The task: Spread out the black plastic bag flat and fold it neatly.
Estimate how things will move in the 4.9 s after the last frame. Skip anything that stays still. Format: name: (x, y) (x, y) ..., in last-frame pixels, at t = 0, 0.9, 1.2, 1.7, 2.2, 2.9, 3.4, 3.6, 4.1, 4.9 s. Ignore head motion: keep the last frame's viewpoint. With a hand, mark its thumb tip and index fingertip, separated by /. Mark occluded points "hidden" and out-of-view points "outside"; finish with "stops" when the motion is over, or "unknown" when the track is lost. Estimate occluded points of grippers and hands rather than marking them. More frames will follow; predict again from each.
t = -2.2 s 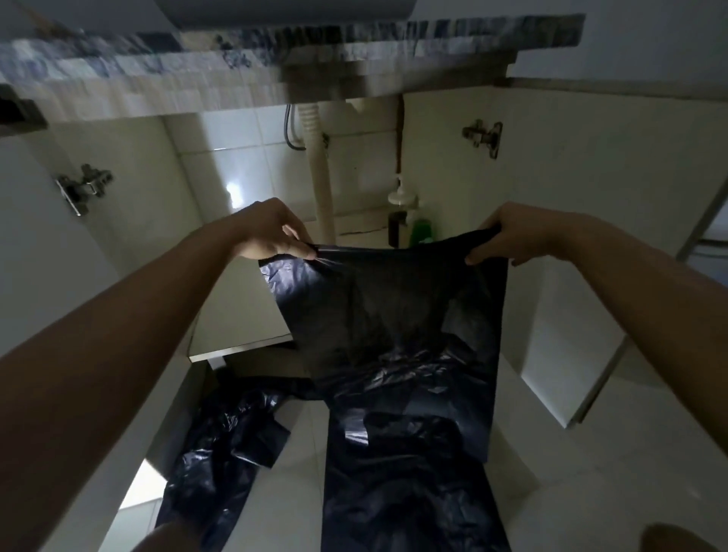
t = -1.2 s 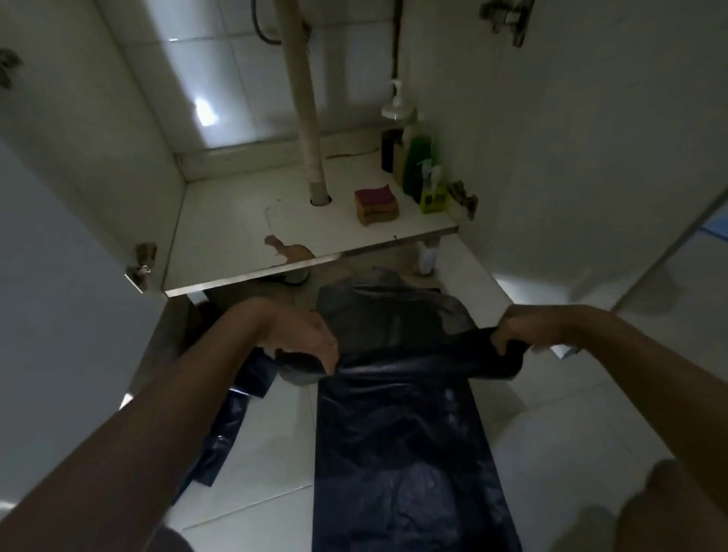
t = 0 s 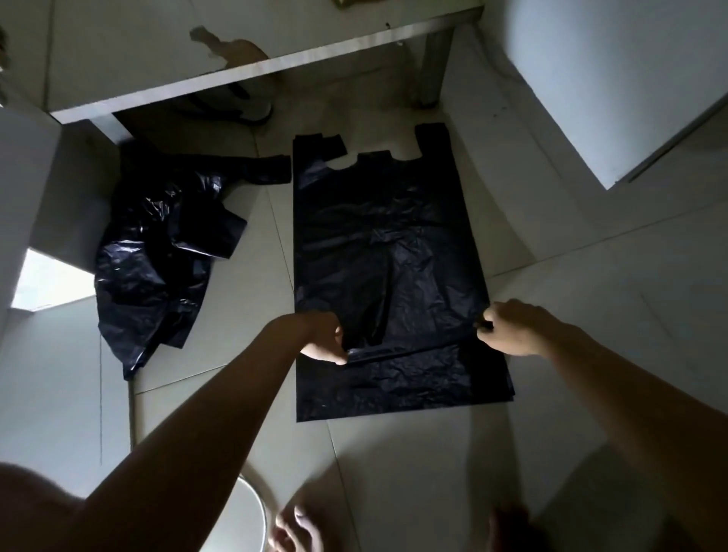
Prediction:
black plastic bag: (389, 267) (387, 285) (387, 285) (387, 285) (379, 279) (382, 276) (382, 278) (381, 276) stops
left hand: (345, 360)/(335, 358) (346, 345)/(342, 326) (339, 295)/(335, 268) (324, 185)/(304, 187) (321, 155)/(298, 164) (283, 132)/(271, 134) (313, 163)/(293, 167) (314, 152)/(305, 164) (305, 138)/(299, 145) (344, 190)/(320, 170)
right hand: (478, 326)/(498, 332) (454, 350)/(447, 319) (414, 282)/(421, 253) (398, 246)/(408, 212) stops

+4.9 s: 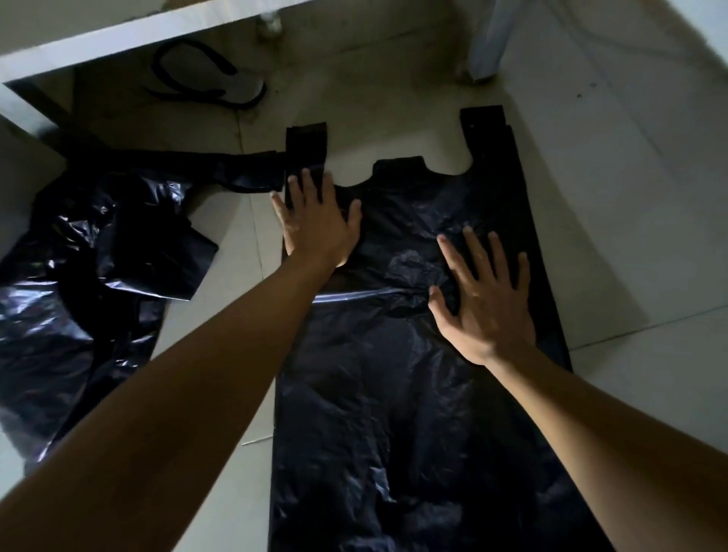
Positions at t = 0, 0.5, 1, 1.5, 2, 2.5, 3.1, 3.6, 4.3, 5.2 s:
black plastic bag: (85, 279) (85, 279) (85, 279) (85, 279) (85, 279) (85, 279) (85, 279) (82, 305) outside outside
left hand: (353, 201)/(322, 172) (381, 253)/(337, 213) (382, 254)/(337, 213) (382, 253)/(337, 213) (380, 253)/(333, 210) (372, 257)/(327, 219) (68, 342)/(7, 341) outside/(3, 363) outside unknown
right hand: (436, 291)/(449, 237) (431, 286)/(448, 236) (496, 124)/(532, 134) (491, 84)/(506, 93) (444, 232)/(447, 209) (439, 279)/(449, 231) (186, 352)/(174, 308) (179, 414)/(162, 349) (51, 369)/(36, 373) unknown

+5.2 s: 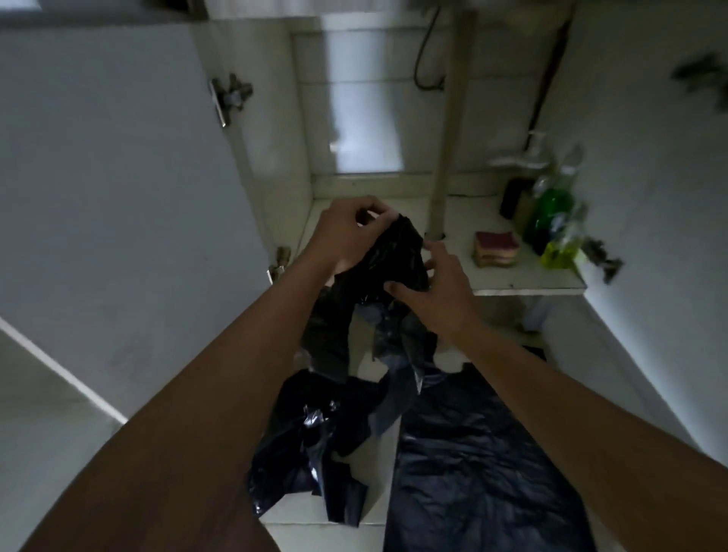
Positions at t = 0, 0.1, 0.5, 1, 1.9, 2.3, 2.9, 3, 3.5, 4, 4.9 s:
black plastic bag: (375, 285) (392, 278) (522, 255) (568, 278) (551, 327) (530, 287) (565, 320) (560, 345) (515, 435) (504, 468) (484, 487)
left hand: (392, 214)/(392, 222) (421, 195)/(417, 216) (496, 273)/(480, 231) (543, 190)/(523, 186) (452, 220)/(448, 216) (464, 123)/(453, 117) (451, 306)/(451, 307) (454, 344)/(454, 341) (442, 436)/(439, 440) (441, 494)/(438, 497) (439, 481)/(423, 438)
right hand: (384, 282)/(413, 251) (418, 253)/(422, 253) (571, 209)/(551, 214) (628, 197)/(640, 175) outside (722, 185)/(727, 178) outside/(714, 349) (721, 393)/(703, 391) (649, 521)/(659, 525) outside (534, 537)/(540, 513)

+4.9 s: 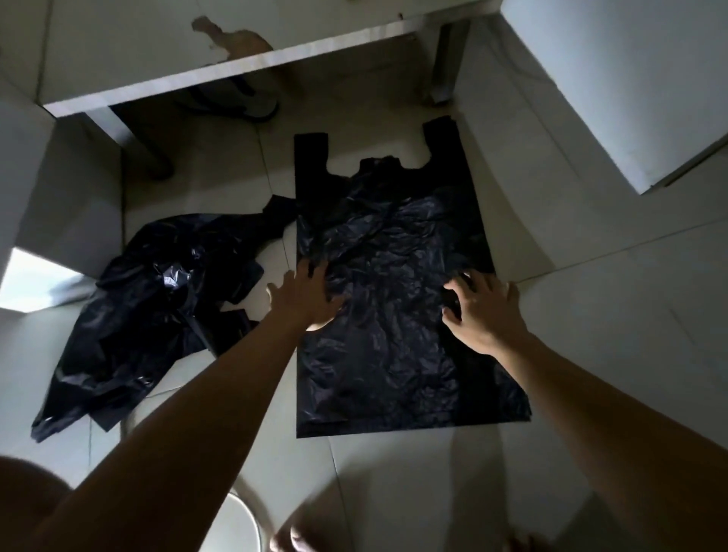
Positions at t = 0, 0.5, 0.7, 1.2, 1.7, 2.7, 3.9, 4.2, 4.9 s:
black plastic bag: (159, 302) (159, 302) (159, 302) (159, 302) (159, 302) (159, 302) (159, 302) (156, 301) (101, 292)
left hand: (344, 296)/(324, 260) (359, 269)/(334, 235) (362, 243)/(337, 207) (313, 220)/(279, 206) (355, 209)/(323, 185) (367, 280)/(337, 251) (142, 319)/(96, 297) (88, 310)/(90, 314) (25, 200)/(6, 204)
right hand: (445, 314)/(451, 292) (416, 286)/(436, 252) (414, 247)/(430, 212) (416, 241)/(435, 210) (408, 240)/(427, 208) (424, 291)/(433, 253) (211, 333)/(240, 304) (218, 325)/(234, 324) (145, 309)/(188, 249)

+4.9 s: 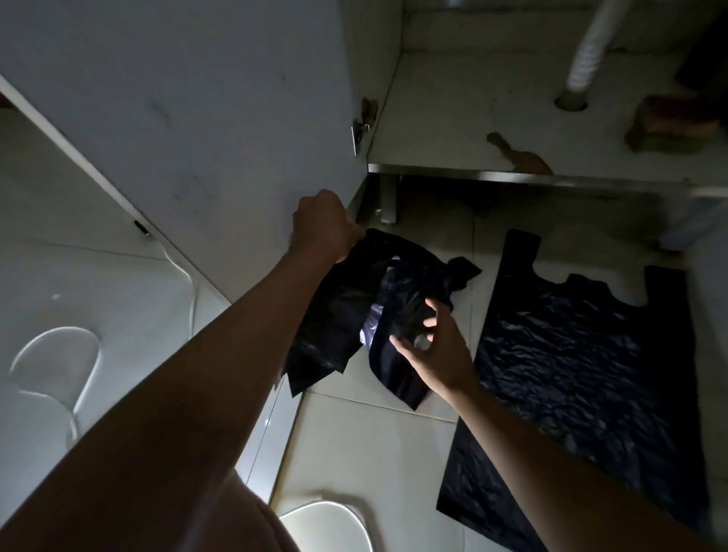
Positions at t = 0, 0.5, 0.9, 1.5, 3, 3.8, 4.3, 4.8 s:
black plastic bag: (364, 307) (359, 275) (415, 201) (662, 127) outside outside (671, 337) (585, 390)
left hand: (359, 230)/(345, 227) (372, 171)/(353, 175) (434, 43)/(401, 80) outside outside outside (595, 352)/(595, 352) (528, 439)/(510, 424)
right hand: (390, 335)/(426, 299) (375, 252)/(387, 258) (449, 107)/(437, 119) outside outside unknown

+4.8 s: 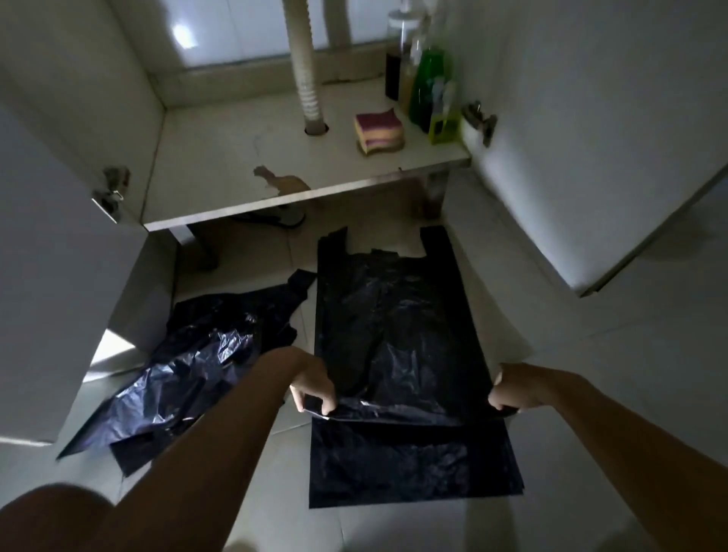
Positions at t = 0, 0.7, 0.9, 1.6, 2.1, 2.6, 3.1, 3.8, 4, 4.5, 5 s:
black plastic bag: (396, 347) (398, 369) stops
left hand: (331, 411)/(325, 405) (342, 448)/(328, 441) (358, 397)/(339, 386) (369, 339)/(349, 315) (373, 310)/(348, 286) (373, 310)/(350, 285) (374, 309)/(349, 284) (372, 310)/(346, 286) (378, 320)/(354, 290) (382, 358)/(356, 331) (377, 362)/(354, 333)
right hand: (500, 402)/(510, 398) (491, 423)/(494, 427) (469, 380)/(467, 375) (425, 378)/(431, 346) (420, 360)/(430, 337) (415, 281)/(433, 261) (412, 264)/(426, 244) (413, 313)/(431, 286) (416, 350)/(433, 323) (419, 368)/(435, 334) (419, 373)/(431, 338)

